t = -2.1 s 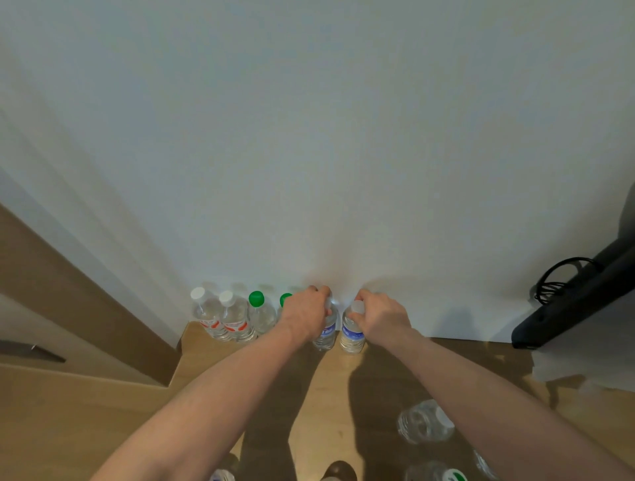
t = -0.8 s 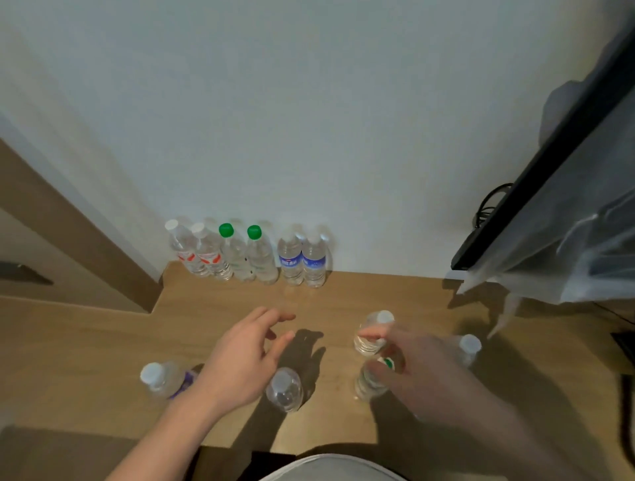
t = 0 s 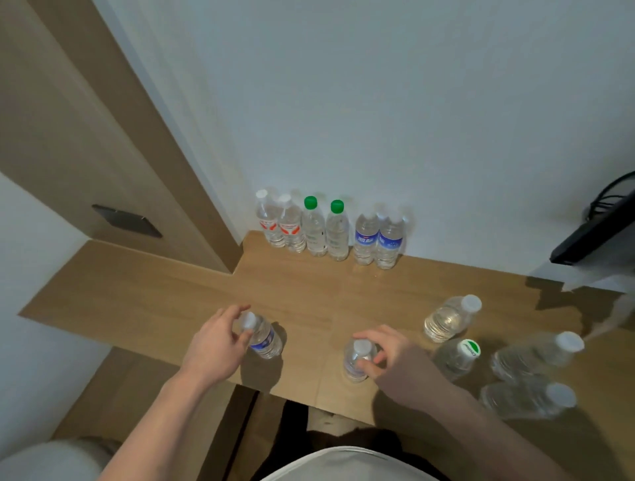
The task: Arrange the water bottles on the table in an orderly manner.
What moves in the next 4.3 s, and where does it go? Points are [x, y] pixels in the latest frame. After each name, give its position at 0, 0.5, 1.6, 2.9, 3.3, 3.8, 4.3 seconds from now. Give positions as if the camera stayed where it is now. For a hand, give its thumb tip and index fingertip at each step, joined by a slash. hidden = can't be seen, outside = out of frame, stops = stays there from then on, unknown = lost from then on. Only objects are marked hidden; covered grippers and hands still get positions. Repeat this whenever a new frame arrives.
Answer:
blue-label water bottle: [262, 336] [267, 329] [254, 249] [258, 235] stops
blue-label water bottle: [359, 360] [364, 349] [286, 252] [279, 239] stops
left hand: [251, 326]/[250, 303] [279, 308]/[277, 299] [247, 228]/[250, 219] [248, 251]/[259, 233] [321, 299]/[332, 285] [455, 314]/[460, 288] [459, 309]/[452, 294]
right hand: [358, 360]/[350, 338] [362, 335]/[377, 336] [273, 235]/[285, 230] [281, 265]/[288, 242] [374, 335]/[375, 313] [515, 367]/[514, 342] [507, 370]/[503, 338]

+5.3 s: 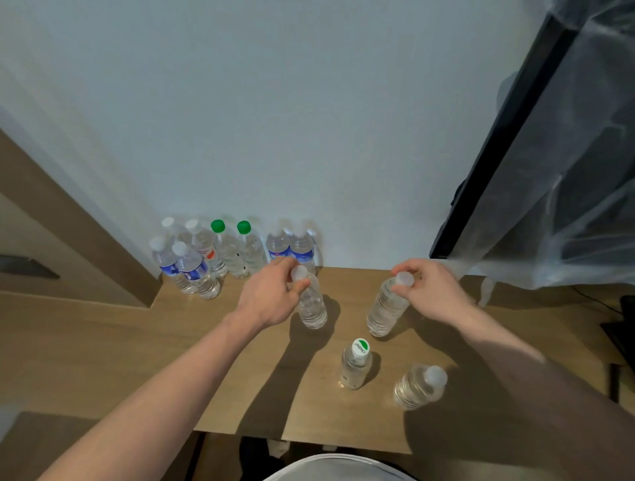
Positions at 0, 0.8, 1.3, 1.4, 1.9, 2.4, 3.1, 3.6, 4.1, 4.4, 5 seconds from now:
clear unlabeled white-cap bottle: [310, 300] [224, 291] [226, 278] [227, 278] [226, 277] [222, 272] stops
clear unlabeled white-cap bottle: [389, 305] [267, 286] [251, 279] [251, 279] [253, 277] [248, 265] stops
bottle with green-and-white cap: [355, 364] hidden hidden hidden hidden hidden [360, 364] [344, 350] [313, 329] [280, 297] [264, 278]
clear unlabeled white-cap bottle: [419, 387] [419, 387] [419, 387] [419, 387] [419, 387] [419, 387] [417, 386] [414, 376] [381, 334] [340, 304] [289, 280]
left hand: [309, 277]/[298, 275] [216, 266]/[210, 256] [211, 254]/[206, 246] [212, 252]/[206, 243] [212, 254]/[206, 243] [229, 294]/[231, 274] [362, 357]/[374, 340] [347, 331]/[348, 318] [313, 306]/[317, 294] [276, 281]/[284, 271] [246, 270]/[267, 255]
right hand: [391, 284]/[389, 274] [247, 266]/[247, 256] [225, 256]/[228, 247] [224, 256]/[226, 247] [229, 253]/[231, 240] [272, 281]/[267, 261] [421, 388]/[420, 367] [411, 355]/[411, 349] [381, 316]/[378, 307] [336, 287]/[334, 280] [299, 269]/[282, 269]

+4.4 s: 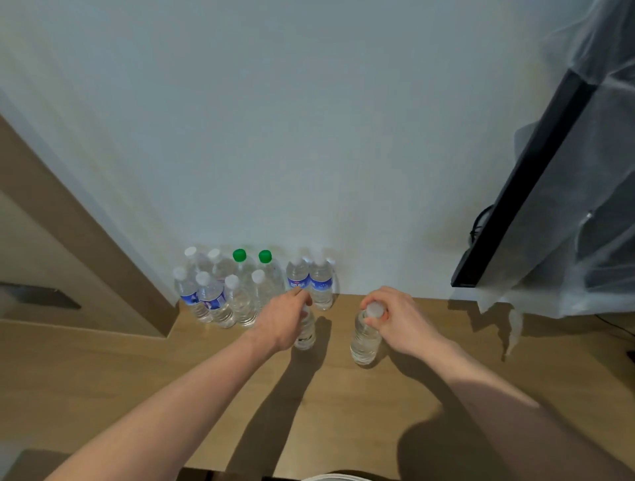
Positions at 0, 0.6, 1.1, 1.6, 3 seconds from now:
bottle with green-and-white cap: [305, 327] [285, 307] [284, 303] [288, 302] [290, 298]
clear unlabeled white-cap bottle: [367, 335] [308, 306] [303, 301] [308, 298] [309, 298]
left hand: [301, 312]/[308, 301] [269, 300]/[289, 285] [275, 293]/[292, 275] [274, 294]/[296, 276] [283, 315]/[286, 277]
right hand: [363, 318]/[361, 310] [322, 299]/[305, 299] [305, 290]/[304, 284] [310, 289]/[308, 278] [323, 319]/[301, 283]

